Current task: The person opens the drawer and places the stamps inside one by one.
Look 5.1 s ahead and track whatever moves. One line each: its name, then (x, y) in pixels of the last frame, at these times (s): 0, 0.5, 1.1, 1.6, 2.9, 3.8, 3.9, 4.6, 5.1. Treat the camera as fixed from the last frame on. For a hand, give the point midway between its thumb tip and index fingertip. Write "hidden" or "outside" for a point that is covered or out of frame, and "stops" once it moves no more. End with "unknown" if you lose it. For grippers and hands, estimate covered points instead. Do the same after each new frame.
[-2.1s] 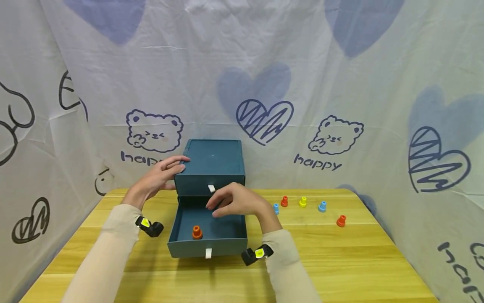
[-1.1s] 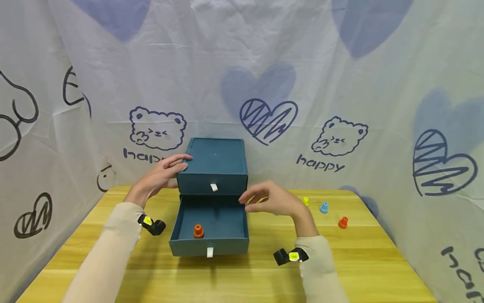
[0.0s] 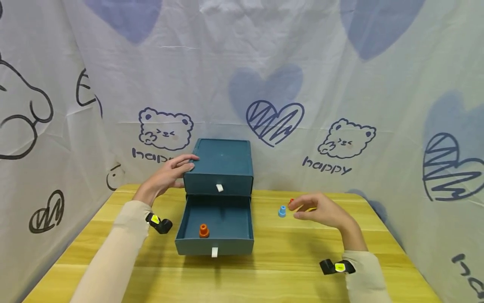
red stamp: (349, 227) (349, 227) (349, 227) (349, 227) (349, 227) (347, 228) (347, 228) (343, 223) (336, 216)
right hand: (288, 210) (311, 213) (333, 217) (342, 216) (342, 217) (339, 222) (339, 223) (335, 218) (326, 210)

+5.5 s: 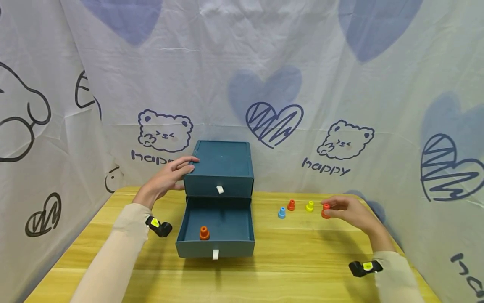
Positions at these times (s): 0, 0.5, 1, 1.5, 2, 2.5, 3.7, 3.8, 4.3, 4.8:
red stamp: (326, 211) (318, 208) (312, 207) (302, 207) (291, 207) (275, 206) (246, 211) (243, 212) (232, 213) (225, 213)
right hand: (316, 205) (309, 203) (303, 203) (294, 203) (284, 202) (269, 203) (239, 207) (238, 207) (227, 207) (221, 208)

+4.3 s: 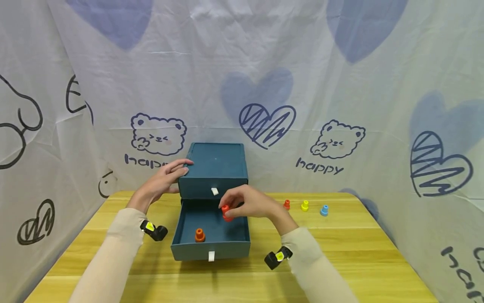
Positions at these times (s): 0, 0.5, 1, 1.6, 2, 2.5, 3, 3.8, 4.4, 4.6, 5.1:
red stamp: (227, 214) (219, 215) (217, 217) (213, 220) (211, 235) stops
right hand: (222, 209) (215, 210) (213, 212) (211, 214) (210, 214) (219, 210) (230, 202) (249, 196) (264, 199) (266, 199) (271, 201)

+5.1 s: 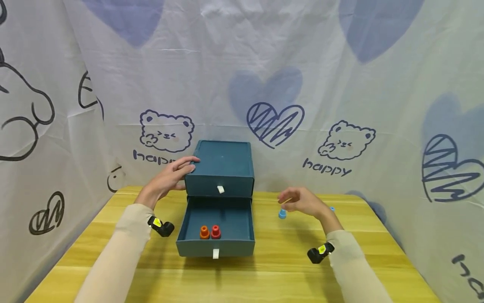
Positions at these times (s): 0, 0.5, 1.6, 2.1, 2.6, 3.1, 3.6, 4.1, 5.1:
right hand: (276, 201) (279, 202) (279, 207) (278, 209) (278, 210) (276, 209) (277, 208) (278, 208) (274, 202)

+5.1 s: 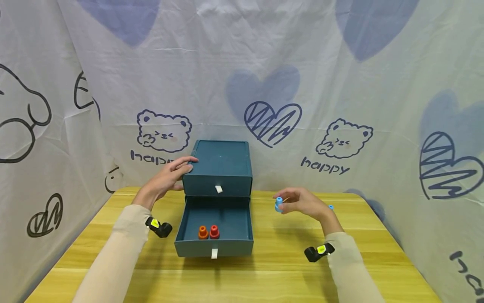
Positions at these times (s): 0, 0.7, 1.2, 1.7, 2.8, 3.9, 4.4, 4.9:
light blue stamp: (279, 205) (270, 203) (263, 203) (257, 201) (238, 203) (230, 217) (246, 226) (246, 226)
right hand: (273, 201) (265, 200) (259, 201) (252, 199) (233, 200) (226, 204) stops

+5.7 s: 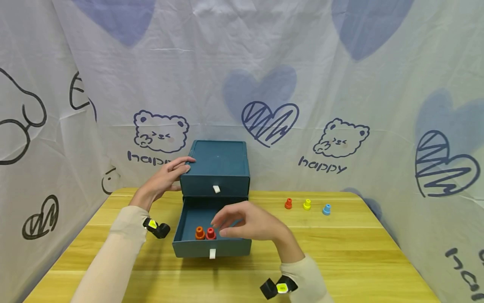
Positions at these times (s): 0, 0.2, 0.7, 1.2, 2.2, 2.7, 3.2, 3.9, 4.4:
teal drawer with white pull tab: (213, 231) (213, 231) (213, 231) (213, 231) (214, 224) (215, 220) (215, 215) (215, 210) (216, 206)
right hand: (216, 225) (214, 233) (216, 258) (213, 258) (211, 239) (212, 230) (212, 221) (214, 211) (215, 208)

